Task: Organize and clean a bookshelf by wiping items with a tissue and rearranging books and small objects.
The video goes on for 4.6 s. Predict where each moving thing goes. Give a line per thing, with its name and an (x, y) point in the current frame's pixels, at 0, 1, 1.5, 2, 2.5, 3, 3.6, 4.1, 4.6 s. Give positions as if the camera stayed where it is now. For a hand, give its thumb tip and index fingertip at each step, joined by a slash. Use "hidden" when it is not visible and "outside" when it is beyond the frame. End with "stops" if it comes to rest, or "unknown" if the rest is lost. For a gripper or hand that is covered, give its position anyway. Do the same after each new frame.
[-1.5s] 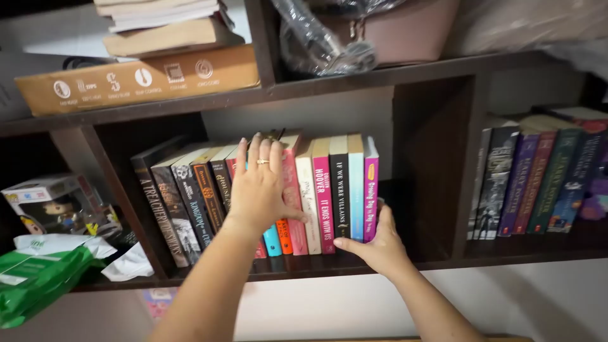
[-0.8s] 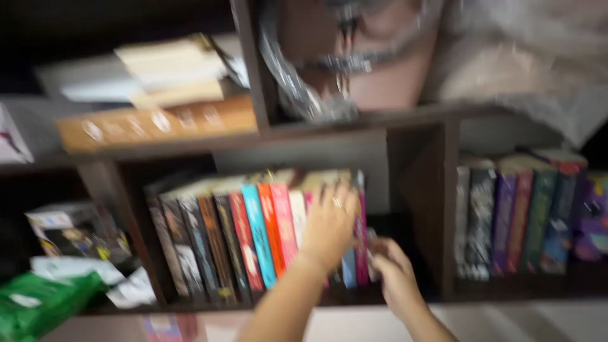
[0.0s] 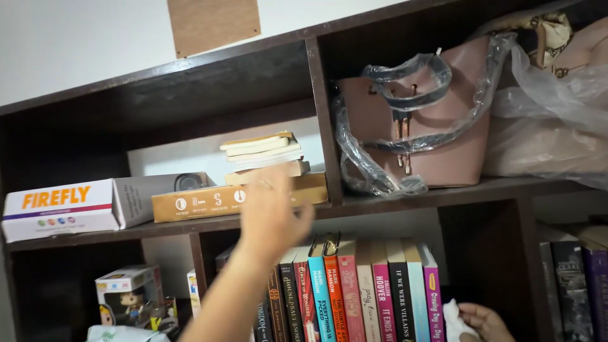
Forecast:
white paperback 'Why Has Nobody Told Me This Before?': (271, 172) (271, 172) (271, 172) (275, 167) (265, 169) (270, 164) (288, 155) (304, 217) outside
crumpled white tissue: (456, 321) (447, 338) (342, 236) (320, 194) (320, 194) (322, 170) (359, 165) (410, 316) hidden
stack of Archie comics and thin booklets: (263, 150) (285, 147) (284, 148) (278, 143) (266, 142) (227, 156) (228, 163) (204, 172) (200, 179)
left hand: (306, 200)/(294, 165) (267, 182)/(265, 138) (265, 181)/(260, 135) (275, 162)/(263, 131) (258, 157)/(247, 130) (199, 181)/(200, 156) (203, 180)/(201, 157) (208, 196)/(193, 164) outside
right hand: (457, 327)/(459, 308) (458, 339)/(448, 320) (335, 190)/(325, 205) (313, 146)/(299, 169) (311, 147)/(299, 166) (319, 139)/(313, 146) (351, 131)/(345, 145) (407, 261)/(387, 253) unknown

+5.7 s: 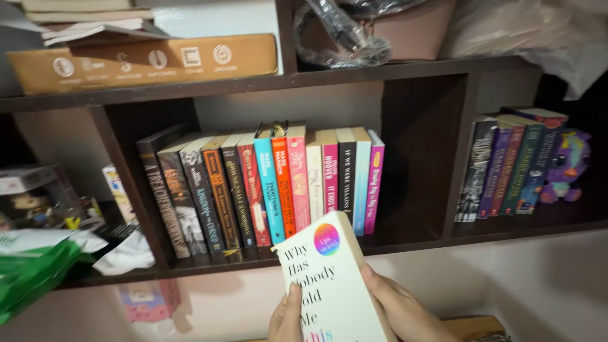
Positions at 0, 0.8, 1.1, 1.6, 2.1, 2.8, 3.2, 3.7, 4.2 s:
white paperback 'Why Has Nobody Told Me This Before?': (328, 285) (277, 300) (276, 304) (271, 305) (271, 305) (275, 307) (275, 309) (292, 298) (300, 292)
left hand: (293, 283)/(313, 275) (246, 315)/(272, 279) (220, 321)/(250, 291) (197, 320)/(234, 287) (200, 317)/(234, 285) (207, 316)/(238, 299) (203, 327)/(234, 304) (232, 331)/(232, 287) outside/(335, 328)
right hand: (366, 263)/(347, 273) (324, 270)/(305, 274) (336, 269)/(315, 275) (337, 265)/(317, 271) (338, 264)/(314, 273) (342, 267)/(324, 277) (345, 264)/(316, 272) (347, 262)/(324, 266) (345, 269)/(324, 275)

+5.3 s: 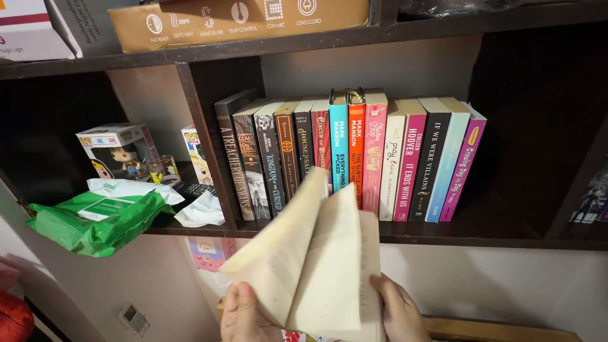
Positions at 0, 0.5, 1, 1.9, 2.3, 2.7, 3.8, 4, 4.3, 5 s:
white paperback 'Why Has Nobody Told Me This Before?': (318, 266) (330, 270) (325, 272) (339, 269) (343, 261) (354, 240) (441, 178) (469, 160) (468, 145) (449, 137)
crumpled white tissue: hidden hidden hidden hidden hidden (490, 224) hidden hidden (458, 201) (457, 202)
purple paperback 'Drawing Day by Day': (463, 168) (463, 168) (463, 168) (463, 168) (463, 168) (463, 168) (496, 163) (500, 158) (509, 152) (505, 153)
left hand: (247, 287)/(255, 267) (263, 298)/(270, 281) (263, 297)/(270, 280) (351, 325)/(353, 306) (329, 287)/(324, 258) (346, 259)/(327, 230) (442, 200)/(423, 186) (462, 193)/(446, 176) (462, 181)/(448, 162) (457, 171)/(439, 156)
right hand: (380, 276)/(363, 275) (381, 284)/(364, 278) (384, 282)/(367, 283) (386, 273)/(364, 272) (400, 298)/(368, 261) (465, 216)/(473, 202) (448, 196)/(451, 188) (461, 192)/(462, 187) (471, 188)/(474, 180) (469, 187)/(473, 179)

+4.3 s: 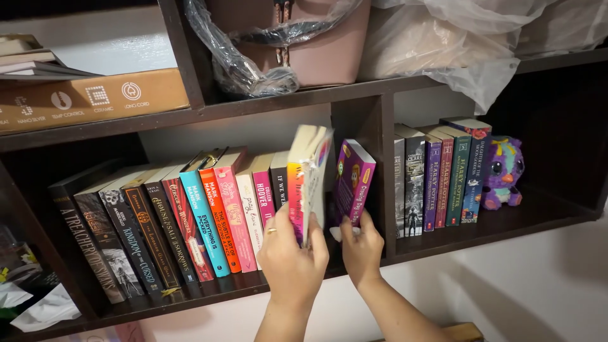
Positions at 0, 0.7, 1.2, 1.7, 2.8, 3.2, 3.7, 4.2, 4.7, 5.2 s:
white paperback 'Why Has Nobody Told Me This Before?': (309, 185) (307, 175) (331, 181) (325, 199) (321, 197) (321, 195) (317, 199) (312, 202) (309, 205) (291, 203)
crumpled white tissue: (338, 233) (340, 233) (353, 231) hidden (340, 241) (342, 240) (341, 245) (342, 248) (344, 248) (347, 246)
purple paperback 'Drawing Day by Day': (355, 183) (356, 184) (351, 184) (339, 197) (333, 196) (334, 195) (334, 199) (330, 201) (327, 202) (328, 208)
left hand: (311, 219)/(294, 203) (316, 208)/(296, 197) (337, 213)/(316, 195) (328, 244)/(313, 223) (309, 184)/(289, 152) (320, 206)/(294, 155) (316, 190)/(290, 160) (314, 189)/(288, 162) (315, 190)/(287, 161) (301, 197)/(274, 159)
right hand: (345, 219)/(349, 210) (346, 216)/(350, 208) (342, 217)/(348, 202) (337, 229)/(341, 200) (319, 250)/(334, 195) (323, 250)/(336, 196) (320, 250)/(339, 198) (320, 250)/(343, 199) (322, 248)/(343, 199) (339, 226)/(358, 195)

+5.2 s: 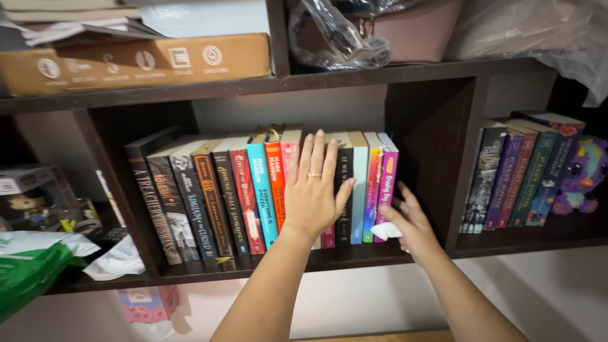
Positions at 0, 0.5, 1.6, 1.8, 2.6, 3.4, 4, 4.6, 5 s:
crumpled white tissue: (386, 231) (391, 234) (340, 222) (314, 222) (304, 211) (295, 174) hidden hidden (222, 21)
stack of Archie comics and thin booklets: (81, 24) (81, 24) (93, 36) (108, 43) (111, 41) (97, 46) (152, 45) (137, 40) (134, 37)
purple paperback 'Drawing Day by Day': (387, 190) (387, 202) (330, 224) stops
left hand: (352, 178)/(331, 139) (245, 162)/(217, 133) (55, 24)/(64, 63) (47, 6)/(28, 41) (52, 21)/(40, 28) (37, 15)/(42, 28) (114, 20)/(93, 33) outside/(131, 21) (78, 10)/(107, 19)
right hand: (381, 211)/(400, 182) (399, 209)/(406, 190) (341, 226)/(342, 194) (327, 237)/(306, 211) (305, 214)/(302, 205) (297, 181)/(294, 159) (165, 76)/(156, 1) (186, 76)/(159, 4) (235, 30)/outside

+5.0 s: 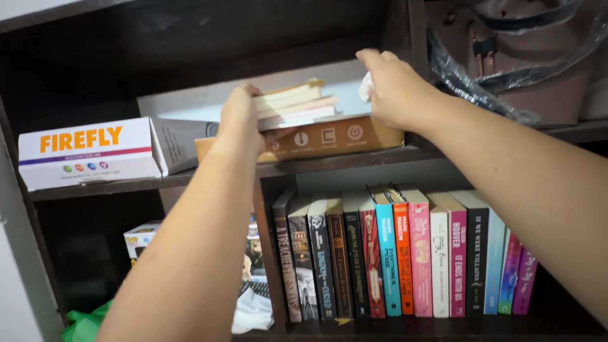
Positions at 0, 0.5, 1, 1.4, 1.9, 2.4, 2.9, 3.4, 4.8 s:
white paperback 'Why Has Nobody Told Me This Before?': (510, 274) (510, 274) (510, 274) (510, 274) (510, 274) (510, 274) (510, 274) hidden (525, 303)
crumpled white tissue: (367, 87) (335, 116) (366, 110) stops
stack of Archie comics and thin booklets: (291, 105) (231, 122) (288, 228) (367, 281) (370, 281) (386, 289) (411, 307) (574, 281) outside
purple paperback 'Drawing Day by Day': (525, 283) (525, 283) (525, 283) (525, 283) (525, 283) (525, 283) (525, 283) hidden (534, 294)
light blue paperback: (494, 264) (494, 264) (494, 264) (494, 264) (494, 264) (494, 264) (494, 264) (494, 264) (507, 308)
left hand: (255, 89)/(266, 94) (170, 118)/(185, 118) (213, 244)/(211, 202) (349, 337)/(304, 280) (363, 326)/(333, 270) (375, 320)/(340, 268) (412, 336)/(372, 278) outside/(538, 297) (522, 227)/(523, 218)
right hand: (373, 93)/(363, 59) (348, 105)/(348, 102) (392, 166)/(345, 209) (401, 297)/(391, 265) (404, 307)/(397, 249) (391, 305)/(409, 266) (418, 332)/(419, 295) outside/(581, 336) (605, 318)/outside

